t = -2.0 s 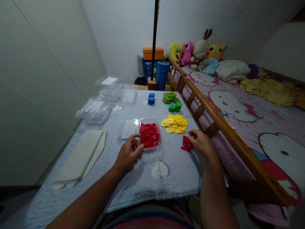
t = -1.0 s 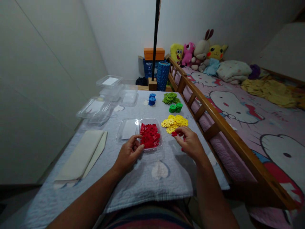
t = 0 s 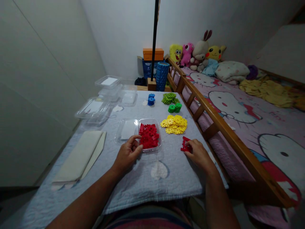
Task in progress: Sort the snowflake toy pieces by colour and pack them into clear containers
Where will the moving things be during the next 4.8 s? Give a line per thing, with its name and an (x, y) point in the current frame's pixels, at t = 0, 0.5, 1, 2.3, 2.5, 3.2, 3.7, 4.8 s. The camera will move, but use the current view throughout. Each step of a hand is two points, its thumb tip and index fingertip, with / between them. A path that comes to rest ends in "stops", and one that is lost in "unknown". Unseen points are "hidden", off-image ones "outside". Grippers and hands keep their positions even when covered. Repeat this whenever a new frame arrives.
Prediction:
red toy piece: (185, 148) (186, 147) (155, 126) hidden hidden hidden hidden hidden
red toy piece: (186, 141) (186, 141) (186, 141) (177, 133) (160, 129) hidden hidden hidden
red toy piece: hidden hidden hidden hidden (189, 140) (185, 137) (184, 136) hidden
left hand: (143, 145)/(142, 139) (143, 145)/(142, 139) (143, 145)/(142, 142) (143, 145)/(142, 142) (143, 145)/(142, 142) (143, 145)/(142, 142) (141, 143)/(140, 135) (125, 135)/(120, 128)
right hand: (186, 150)/(185, 147) (187, 148)/(185, 149) (156, 127)/(154, 127) (178, 138)/(175, 138) (162, 134)/(160, 135) (184, 134)/(181, 132) (183, 138)/(182, 139) (160, 132)/(160, 132)

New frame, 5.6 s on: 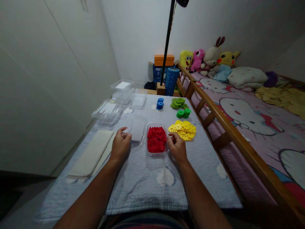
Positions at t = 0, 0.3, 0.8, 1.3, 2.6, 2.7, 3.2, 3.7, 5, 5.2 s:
clear lid with white label: (136, 130) (131, 127) (147, 131) (156, 134) (164, 128) (169, 127) (159, 133) (158, 135) (157, 137) (157, 137)
left hand: (131, 134)/(127, 128) (126, 131)/(121, 126) (139, 137)/(133, 127) (144, 140)/(145, 136) (145, 140)/(145, 134) (146, 141)/(146, 135) (147, 141)/(149, 137) (149, 143)/(149, 136) (148, 142)/(148, 131) (149, 142)/(149, 131)
right hand: (168, 137)/(167, 136) (169, 137)/(168, 136) (161, 140)/(161, 132) (168, 138)/(167, 132) (175, 135)/(176, 127) (178, 135)/(178, 127) (151, 145)/(149, 140) (172, 135)/(170, 132) (168, 138)/(165, 131) (168, 138)/(165, 129)

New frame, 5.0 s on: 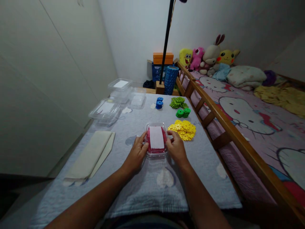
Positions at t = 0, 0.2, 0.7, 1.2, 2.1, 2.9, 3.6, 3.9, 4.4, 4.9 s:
clear container of red pieces: (156, 141) (156, 141) (156, 141) (156, 141) (156, 141) (157, 145) (155, 145) (156, 145) (160, 146) (200, 158)
clear lid with white label: (156, 137) (156, 138) (156, 137) (156, 137) (155, 137) (156, 141) (157, 141) (157, 141) (160, 141) (197, 153)
left hand: (147, 143)/(148, 131) (148, 142)/(148, 131) (147, 142)/(145, 127) (147, 137)/(147, 124) (146, 126)/(147, 128) (149, 134)/(147, 133) (150, 147)/(147, 139) (150, 145)/(148, 139) (152, 143)/(148, 143) (189, 160)/(185, 155)
right hand: (168, 139)/(165, 132) (167, 138)/(165, 129) (166, 129)/(165, 128) (165, 124)/(164, 129) (164, 125)/(164, 129) (167, 138)/(166, 140) (167, 139)/(165, 141) (167, 138)/(165, 140) (170, 140)/(169, 139) (209, 153)/(207, 149)

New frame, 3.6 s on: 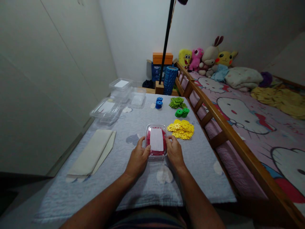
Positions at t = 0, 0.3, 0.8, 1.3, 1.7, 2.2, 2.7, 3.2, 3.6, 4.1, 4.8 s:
clear container of red pieces: (156, 142) (156, 143) (159, 143) (193, 154) (207, 157) (205, 153) (213, 157) (216, 157) (218, 156) stops
clear lid with white label: (156, 139) (157, 139) (159, 139) (194, 151) (208, 153) (206, 151) (214, 154) (217, 153) (219, 152) stops
left hand: (150, 145)/(147, 137) (150, 143)/(148, 137) (152, 141)/(148, 141) (187, 157)/(183, 153) (202, 166)/(199, 158) (179, 157)/(178, 151) (161, 149)/(159, 145) (161, 149)/(159, 146) (160, 150)/(159, 146) (161, 150)/(159, 146) (161, 152)/(161, 150)
right hand: (166, 137)/(165, 140) (166, 137)/(164, 139) (170, 139)/(168, 138) (207, 151)/(204, 148) (222, 158)/(218, 152) (199, 160)/(209, 149) (207, 163)/(216, 154) (209, 161)/(208, 156) (213, 161)/(211, 156) stops

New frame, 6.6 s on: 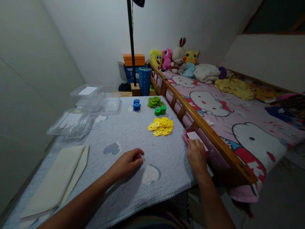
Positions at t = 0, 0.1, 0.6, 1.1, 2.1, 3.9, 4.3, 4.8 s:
clear plastic container: (75, 129) (75, 129) (75, 129) (75, 129) (76, 129) (102, 131) (127, 127) (132, 127)
clear lid with white label: (70, 120) (70, 120) (70, 120) (70, 120) (69, 120) (78, 122) (97, 127) (109, 130)
left hand: (143, 160)/(145, 158) (143, 164)/(145, 160) (140, 168)/(141, 165) (136, 167)/(138, 164) (84, 126)/(55, 117) (86, 132)/(82, 127) (81, 135)/(95, 134) (103, 139)/(104, 139)
right hand: (191, 145)/(186, 141) (190, 144)/(185, 139) (186, 142)/(182, 138) (180, 144)/(177, 139) (158, 132)/(158, 125) (110, 130)/(106, 125) (134, 131)/(132, 130) (139, 135)/(137, 134)

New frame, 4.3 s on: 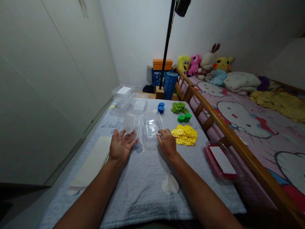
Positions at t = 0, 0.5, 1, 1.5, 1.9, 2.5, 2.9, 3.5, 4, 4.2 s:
clear plastic container: (152, 128) (157, 129) (157, 130) stops
clear lid with white label: (131, 125) (138, 129) stops
yellow snowflake piece: hidden hidden hidden hidden hidden (189, 133) (173, 129) (162, 138) stops
left hand: (118, 129)/(127, 130) (131, 136)/(132, 136) (131, 138)/(128, 137) (131, 139)/(131, 137) (136, 142)/(133, 139) (155, 142)/(156, 140) (154, 144)/(155, 140) (152, 139)/(153, 138) stops
right hand: (158, 134)/(157, 133) (162, 140)/(160, 137) (166, 140)/(162, 137) (168, 141)/(164, 133) (190, 134)/(189, 128) (188, 134)/(186, 130) (175, 130)/(173, 127) (177, 131)/(174, 129) (179, 134)/(179, 129) (180, 133)/(179, 131)

